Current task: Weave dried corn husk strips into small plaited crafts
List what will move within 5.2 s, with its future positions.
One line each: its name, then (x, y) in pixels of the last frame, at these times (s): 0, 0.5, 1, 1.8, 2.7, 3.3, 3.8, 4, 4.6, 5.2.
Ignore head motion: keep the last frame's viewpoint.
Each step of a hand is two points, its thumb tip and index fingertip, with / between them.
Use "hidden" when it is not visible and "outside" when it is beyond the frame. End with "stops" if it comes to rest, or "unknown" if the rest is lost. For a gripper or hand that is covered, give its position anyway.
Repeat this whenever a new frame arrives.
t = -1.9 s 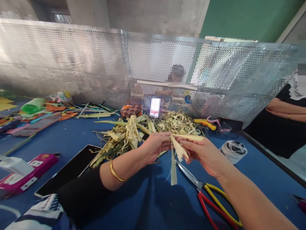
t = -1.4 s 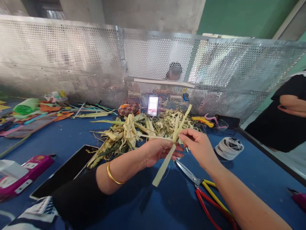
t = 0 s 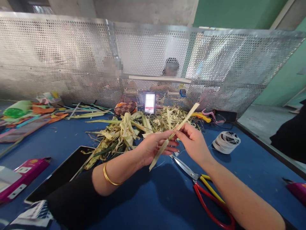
pale corn husk strip plait: (172, 135) (169, 138) (166, 135) (172, 138) (166, 134) (169, 135) (169, 136) (169, 134) (166, 138) (171, 142)
left hand: (172, 132)/(177, 140) (167, 133)/(170, 136) (167, 131)/(170, 133) (175, 141)/(179, 145) (168, 132)/(170, 132) (170, 133)/(173, 132) (170, 134)/(174, 134) (168, 131)/(170, 132) (166, 132)/(168, 131) (177, 142)/(176, 145)
right hand: (175, 131)/(174, 133) (174, 142)/(170, 145) (180, 130)/(177, 135) (172, 131)/(178, 140) (171, 132)/(168, 133) (169, 135)/(172, 142) (170, 135)/(174, 143) (174, 131)/(173, 135) (162, 145)/(172, 152) (170, 132)/(174, 143)

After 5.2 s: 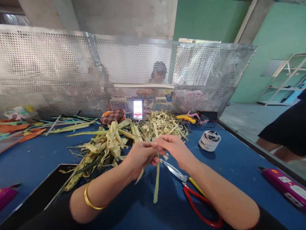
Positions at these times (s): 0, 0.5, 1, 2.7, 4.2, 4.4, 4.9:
pale corn husk strip plait: (157, 148) (158, 143) (157, 158) (145, 140) (157, 144) stops
left hand: (163, 147)/(162, 150) (160, 145)/(161, 146) (164, 157)/(167, 158) (151, 139)/(153, 139) (162, 145)/(163, 152) (161, 145)/(163, 152) (158, 146)/(161, 151)
right hand: (155, 138)/(160, 148) (158, 135)/(163, 143) (152, 145)/(154, 151) (147, 159)/(139, 157) (161, 138)/(161, 145) (162, 138)/(166, 145) (163, 139)/(162, 141)

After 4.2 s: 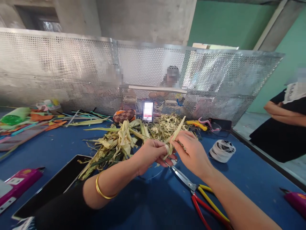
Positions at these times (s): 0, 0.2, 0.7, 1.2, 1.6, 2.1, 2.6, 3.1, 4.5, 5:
pale corn husk strip plait: (169, 147) (170, 147) (169, 145) (168, 145) (169, 148) (167, 146) (170, 147) (169, 150) (177, 169) (176, 165)
left hand: (175, 149)/(175, 155) (174, 148)/(175, 155) (170, 149)/(172, 155) (170, 149)/(173, 153) (171, 150)/(174, 155) (169, 149)/(173, 151) (171, 150)/(174, 155) (171, 157)/(174, 159) (182, 176)/(187, 182) (184, 169)/(185, 174)
right hand: (174, 142)/(173, 148) (175, 141)/(177, 149) (174, 142)/(173, 144) (178, 141)/(174, 145) (182, 135)/(178, 137) (180, 142)/(177, 145) (179, 146)/(178, 152) (173, 146)/(166, 149) (174, 136)/(175, 139) (175, 138)/(173, 137)

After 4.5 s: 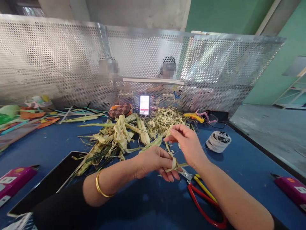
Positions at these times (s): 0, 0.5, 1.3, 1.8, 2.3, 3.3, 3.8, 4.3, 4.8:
pale corn husk strip plait: (173, 161) (171, 158) (157, 144) (158, 140) (158, 143) (155, 144) (166, 139) (164, 151) (169, 156)
left hand: (177, 168)/(182, 173) (179, 161)/(180, 166) (165, 136)/(164, 142) (164, 137)/(163, 138) (163, 137)/(163, 139) (160, 133)/(161, 136) (168, 141)/(167, 146) (175, 160)/(172, 166) (176, 164)/(177, 167)
right hand: (169, 129)/(170, 132) (170, 131)/(168, 129) (165, 145)/(159, 147) (159, 151)/(157, 150) (155, 157)/(156, 160) (155, 169)/(152, 162) (166, 133)/(171, 141) (161, 144)/(165, 148) (162, 139)/(169, 145)

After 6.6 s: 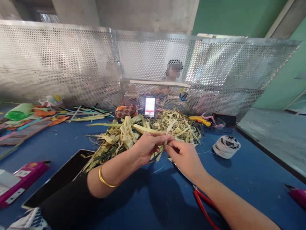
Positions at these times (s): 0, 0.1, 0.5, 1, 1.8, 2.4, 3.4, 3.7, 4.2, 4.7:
pale corn husk strip plait: (166, 139) (166, 139) (166, 138) (168, 138) (168, 138) (168, 138) (171, 139) (170, 140) (172, 141) (173, 144)
left hand: (172, 137)/(172, 137) (172, 137)/(172, 137) (173, 137)/(172, 137) (174, 138)/(171, 136) (167, 132)/(169, 134) (168, 135)/(170, 136) (170, 136)/(171, 140) (168, 136)/(170, 140) (170, 138)/(171, 142) (177, 148)/(175, 153)
right hand: (165, 146)/(167, 155) (166, 146)/(169, 155) (165, 146)/(167, 153) (169, 145)/(170, 153) (169, 145)/(174, 154) (174, 141)/(174, 145) (180, 139)/(181, 145) (179, 140)/(182, 149) (182, 139)/(185, 147) (171, 139)/(176, 147)

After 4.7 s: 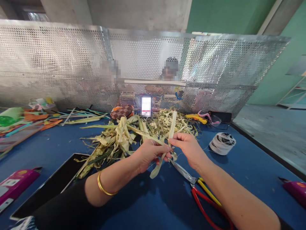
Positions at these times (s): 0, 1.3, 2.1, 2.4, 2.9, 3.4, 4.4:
pale corn husk strip plait: (169, 144) (167, 139) (176, 133) (178, 133) (168, 139) (164, 137) (162, 143)
left hand: (173, 148)/(171, 153) (169, 141)/(172, 144) (150, 135)/(152, 123) (146, 124)/(150, 120) (169, 138)/(168, 145) (163, 134)/(163, 138) (162, 138)/(163, 136)
right hand: (167, 139)/(172, 146) (168, 137)/(167, 148) (177, 130)/(177, 133) (178, 131)/(178, 134) (171, 138)/(171, 137) (172, 135)/(175, 142) (162, 150)/(165, 159)

